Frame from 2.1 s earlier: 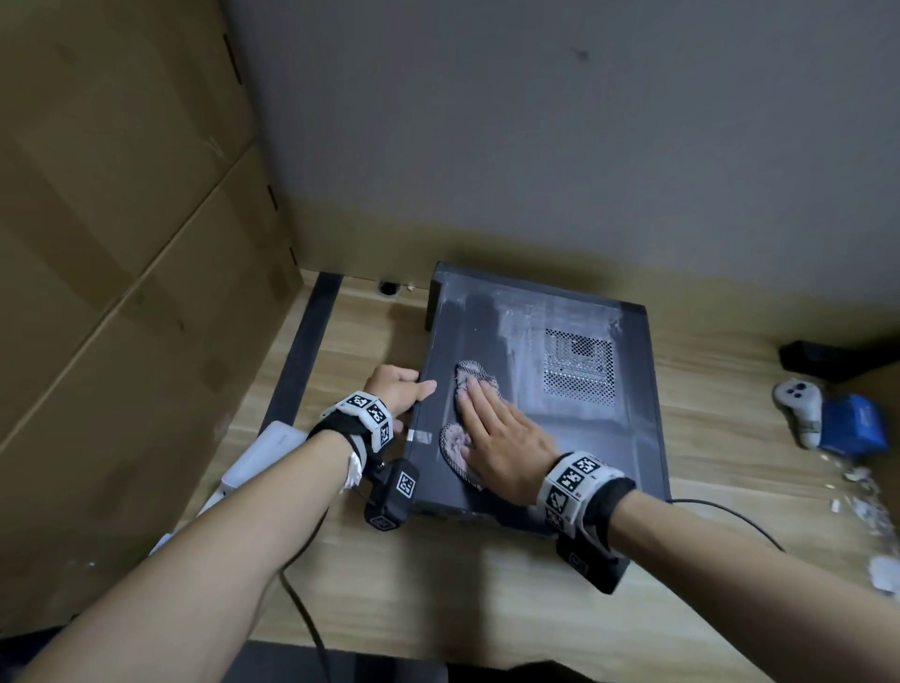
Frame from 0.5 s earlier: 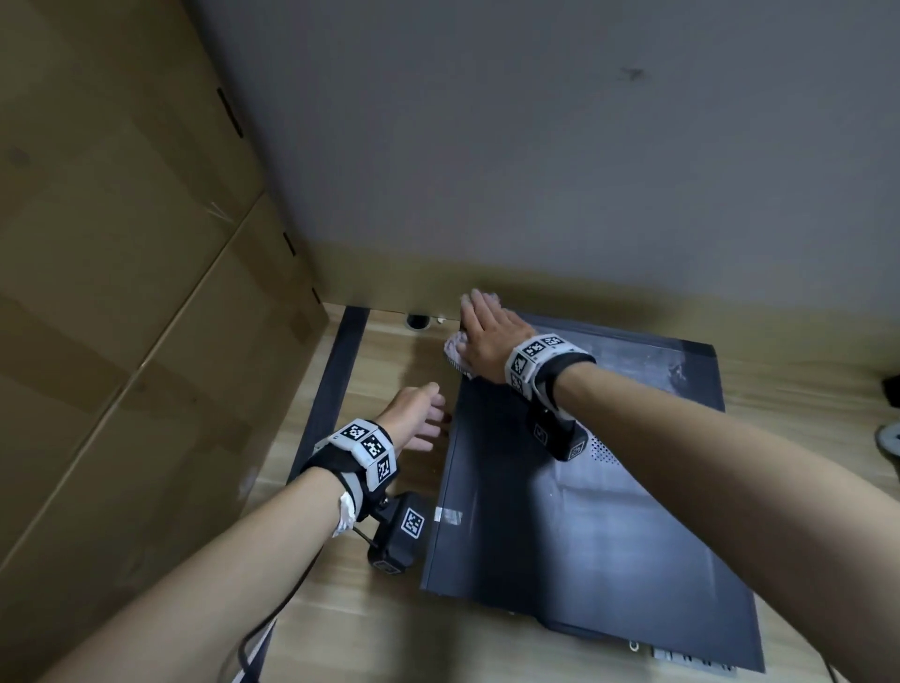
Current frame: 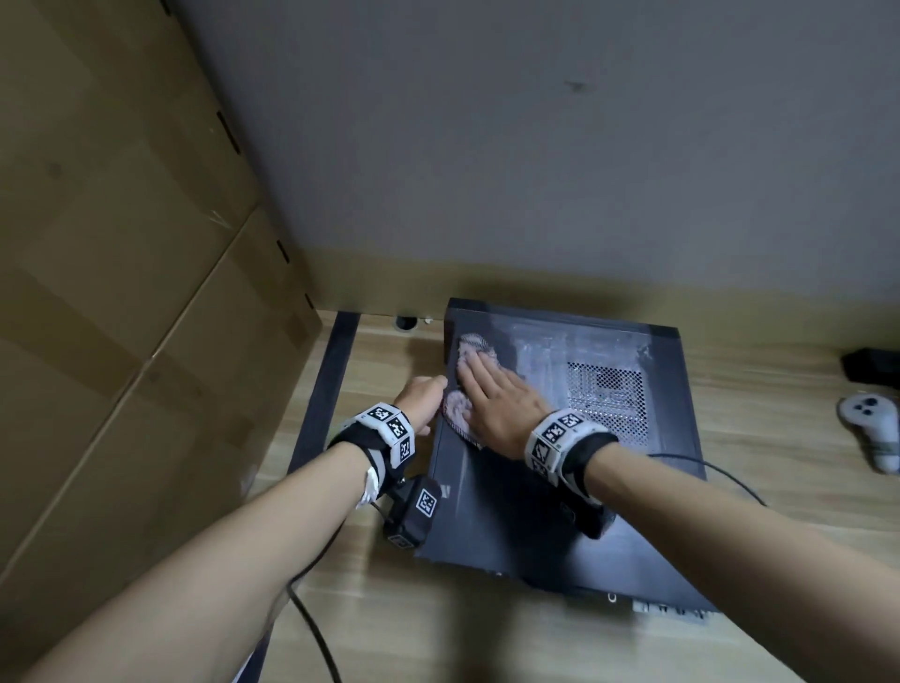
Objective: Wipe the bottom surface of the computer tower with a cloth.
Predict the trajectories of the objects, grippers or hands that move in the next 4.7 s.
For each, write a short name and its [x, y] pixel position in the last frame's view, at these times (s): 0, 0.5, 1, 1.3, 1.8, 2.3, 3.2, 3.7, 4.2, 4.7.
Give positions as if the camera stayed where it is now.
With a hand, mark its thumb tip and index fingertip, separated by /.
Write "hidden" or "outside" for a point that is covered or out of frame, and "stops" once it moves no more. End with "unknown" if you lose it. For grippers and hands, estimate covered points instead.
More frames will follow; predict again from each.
gray-purple cleaning cloth: [463, 390] [489, 410] [477, 336] [515, 386] [535, 452] [505, 342] [559, 411] [536, 340] [566, 473] [525, 488]
left hand: [444, 377]/[449, 384] [464, 397]/[453, 337] [466, 376]/[456, 331] [485, 406]/[478, 349] [508, 416]/[495, 352] [486, 343]/[473, 307] [482, 354]/[468, 331] [485, 350]/[469, 330] [494, 407]/[472, 371] [467, 459]/[444, 416]
right hand: [465, 407]/[465, 361] [490, 423]/[490, 374] [481, 333]/[485, 299] [516, 398]/[517, 353] [537, 466]/[537, 412] [511, 338]/[516, 301] [558, 418]/[563, 373] [540, 337]/[550, 304] [567, 490]/[574, 435] [544, 512]/[532, 452]

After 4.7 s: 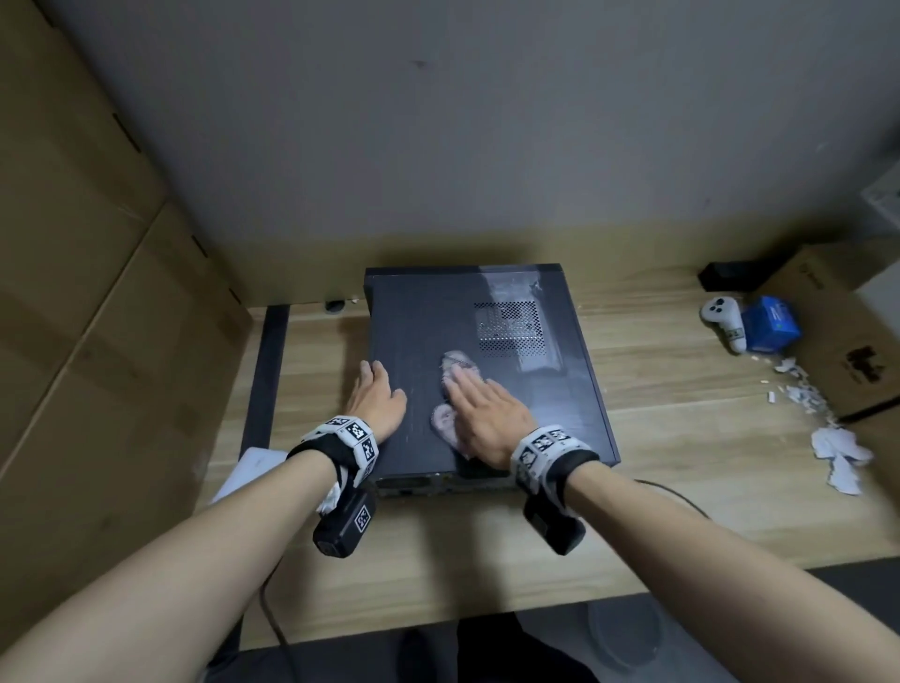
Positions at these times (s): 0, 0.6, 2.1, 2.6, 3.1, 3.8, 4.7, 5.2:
gray-purple cleaning cloth: [450, 403] [539, 369] [487, 321] [478, 287] [466, 300] [440, 292] [514, 282] [537, 284]
left hand: [398, 391]/[374, 362] [464, 327]/[451, 297] [461, 277]/[447, 270] [457, 277]/[451, 261] [425, 250]/[419, 255] [399, 273]/[395, 262] stops
right hand: [468, 418]/[452, 374] [533, 373]/[547, 336] [481, 319]/[499, 290] [478, 283]/[489, 259] [467, 305]/[468, 273] [443, 289]/[442, 261] [516, 296]/[513, 282] [539, 282]/[542, 278]

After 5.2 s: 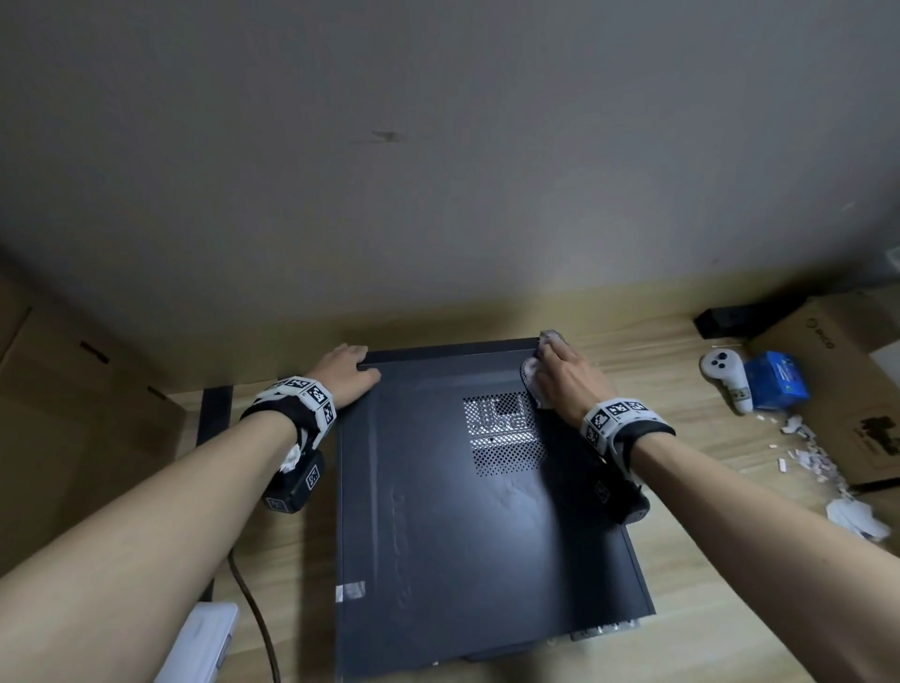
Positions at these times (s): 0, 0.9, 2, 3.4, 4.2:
gray-purple cleaning cloth: [536, 369] [431, 365] [436, 368] [570, 603] [559, 456]
left hand: [373, 371]/[363, 346] [303, 408]/[299, 378] [312, 453]/[320, 442] [366, 608]/[345, 580] [481, 419]/[466, 386]
right hand: [538, 369]/[540, 360] [413, 384]/[426, 343] [417, 388]/[429, 357] [591, 639]/[570, 561] [558, 452]/[566, 407]

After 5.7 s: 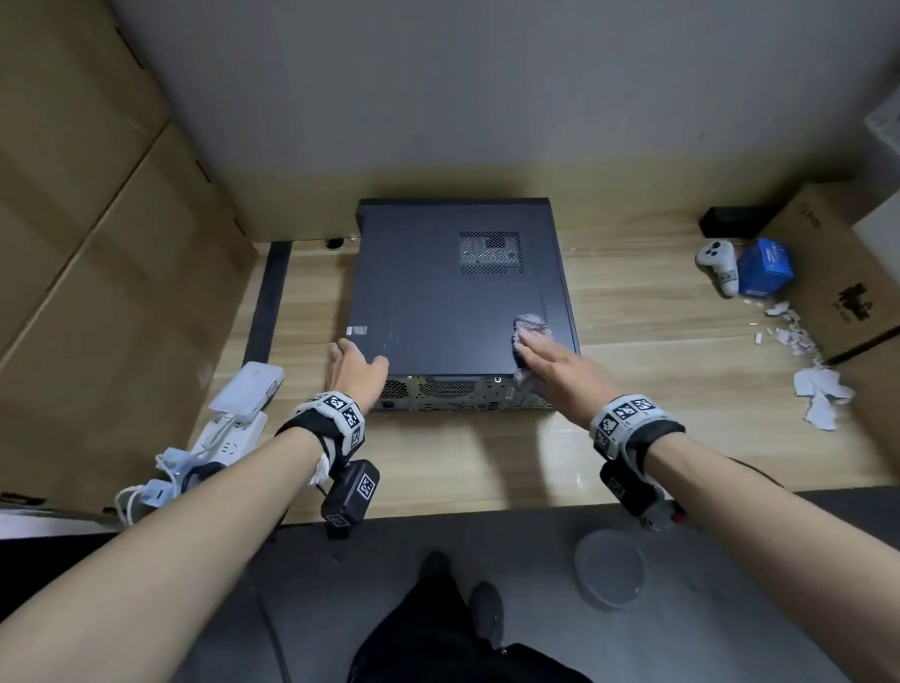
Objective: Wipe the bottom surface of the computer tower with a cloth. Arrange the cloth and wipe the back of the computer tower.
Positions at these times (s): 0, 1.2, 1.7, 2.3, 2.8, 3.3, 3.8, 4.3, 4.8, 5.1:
gray-purple cleaning cloth: [529, 345] [431, 453] [425, 456] [426, 458] [440, 479] [439, 461] [441, 473] [443, 456] [446, 469] [442, 486]
left hand: [377, 360]/[341, 343] [398, 453]/[413, 425] [394, 458]/[395, 452] [388, 473]/[385, 455] [393, 490]/[390, 483] [380, 479]/[399, 471] [394, 466]/[392, 469] [399, 429]/[397, 427] [408, 456]/[400, 462] [399, 466]/[398, 456]
right hand: [528, 386]/[518, 344] [475, 467]/[462, 440] [445, 470]/[452, 453] [479, 476]/[471, 465] [483, 488]/[496, 477] [512, 470]/[505, 472] [513, 464]/[504, 459] [503, 432]/[509, 428] [499, 454]/[514, 461] [504, 467]/[511, 473]

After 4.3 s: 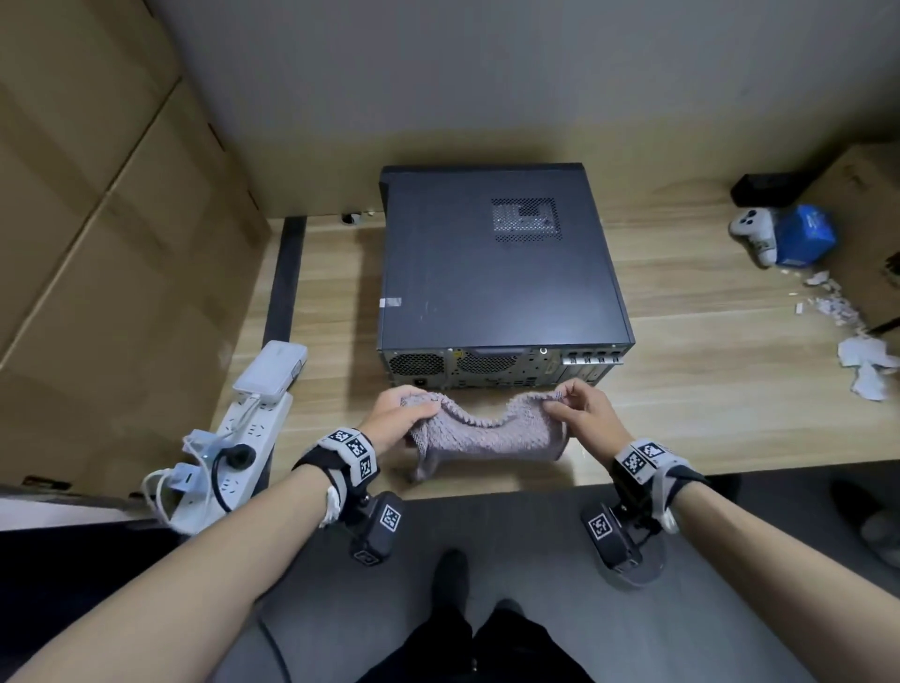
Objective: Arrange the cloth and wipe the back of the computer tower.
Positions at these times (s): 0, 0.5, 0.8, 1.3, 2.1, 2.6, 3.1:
gray-purple cleaning cloth: [487, 432] [491, 446] [482, 464] [482, 465] [474, 446] [483, 451] [531, 443]
left hand: [439, 405]/[436, 404] [451, 432]/[441, 439] [437, 444]/[433, 435] [426, 459]/[399, 441] [421, 443]/[406, 427] [433, 482]/[422, 472] [515, 442]/[523, 424]
right hand: [547, 407]/[555, 402] [546, 429]/[561, 436] [547, 444]/[555, 449] [547, 454]/[566, 443] [531, 438]/[536, 416] [538, 461]/[536, 444] [566, 455]/[559, 450]

